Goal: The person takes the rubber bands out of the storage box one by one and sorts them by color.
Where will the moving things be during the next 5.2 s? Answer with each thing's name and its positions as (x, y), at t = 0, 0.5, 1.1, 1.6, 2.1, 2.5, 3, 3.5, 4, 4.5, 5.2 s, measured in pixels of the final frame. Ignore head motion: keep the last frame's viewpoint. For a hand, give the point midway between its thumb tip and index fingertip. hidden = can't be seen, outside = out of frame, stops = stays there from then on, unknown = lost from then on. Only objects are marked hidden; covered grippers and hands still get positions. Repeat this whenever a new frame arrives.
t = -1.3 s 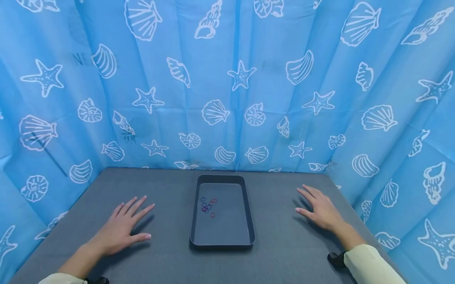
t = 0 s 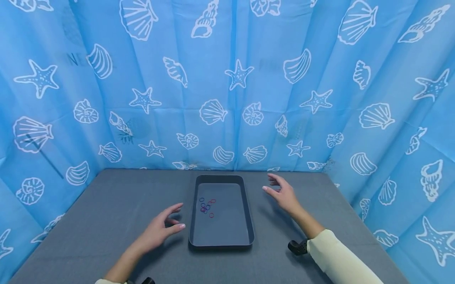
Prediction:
red rubber band: (213, 201) (213, 201) (213, 201) (213, 201) (213, 201) (213, 201) (213, 201) (213, 201) (213, 201) (215, 199) (238, 188)
left hand: (187, 214) (195, 213) (197, 213) (200, 215) stops
right hand: (270, 182) (255, 180) (235, 178) (223, 181) (218, 191) (217, 196) (218, 200) (219, 201) (219, 200) (222, 198) (243, 187)

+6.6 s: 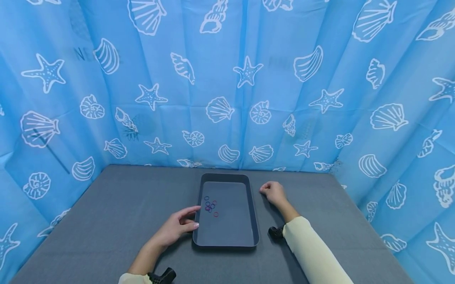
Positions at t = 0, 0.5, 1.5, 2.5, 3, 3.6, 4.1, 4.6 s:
right hand: (266, 190) (266, 189) (258, 181) (227, 184) (221, 195) (219, 202) stops

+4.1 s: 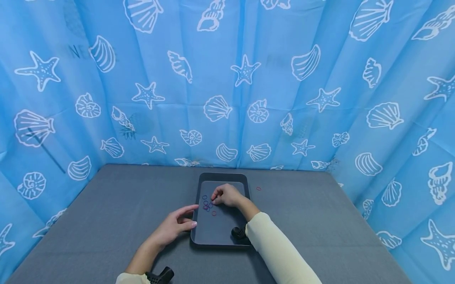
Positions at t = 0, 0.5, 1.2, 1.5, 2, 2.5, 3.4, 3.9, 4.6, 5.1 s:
red rubber band: (213, 201) (212, 201) (215, 195) (219, 192) (235, 187) (250, 188) (259, 193) stops
right hand: (217, 201) (217, 199) (221, 195) (227, 192) (242, 188) (257, 188) (266, 194) (266, 194) (268, 192) (265, 183)

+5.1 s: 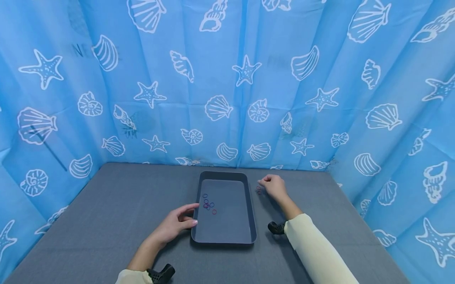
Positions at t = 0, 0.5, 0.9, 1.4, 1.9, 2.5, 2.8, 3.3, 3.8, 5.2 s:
red rubber band: (214, 211) (214, 211) (214, 211) (214, 211) (214, 211) (214, 211) (214, 211) (214, 212) (215, 211) (250, 189)
right hand: (265, 183) (252, 179) (240, 182) (227, 191) (218, 205) (219, 211) (220, 211) (221, 212) (221, 208) (255, 187)

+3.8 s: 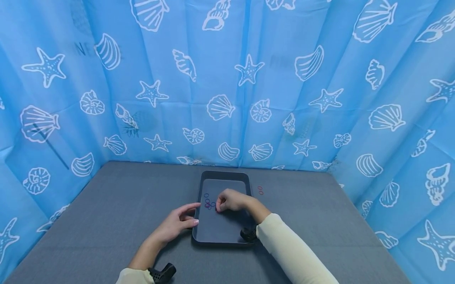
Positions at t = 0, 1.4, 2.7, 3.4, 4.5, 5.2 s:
red rubber band: (217, 211) (252, 190) (262, 197) stops
right hand: (223, 208) (257, 188) (267, 196) (269, 192) (247, 176) (224, 189)

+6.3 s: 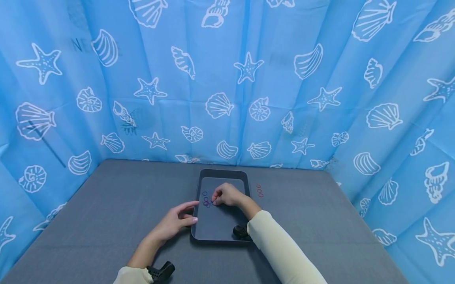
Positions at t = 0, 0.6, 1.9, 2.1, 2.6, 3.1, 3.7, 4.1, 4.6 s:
purple rubber band: (213, 203) (214, 201) (247, 187) (252, 190) (260, 194) (265, 191) (266, 187) stops
right hand: (218, 202) (219, 199) (252, 185) (257, 188) (265, 193) (270, 189) (270, 186) stops

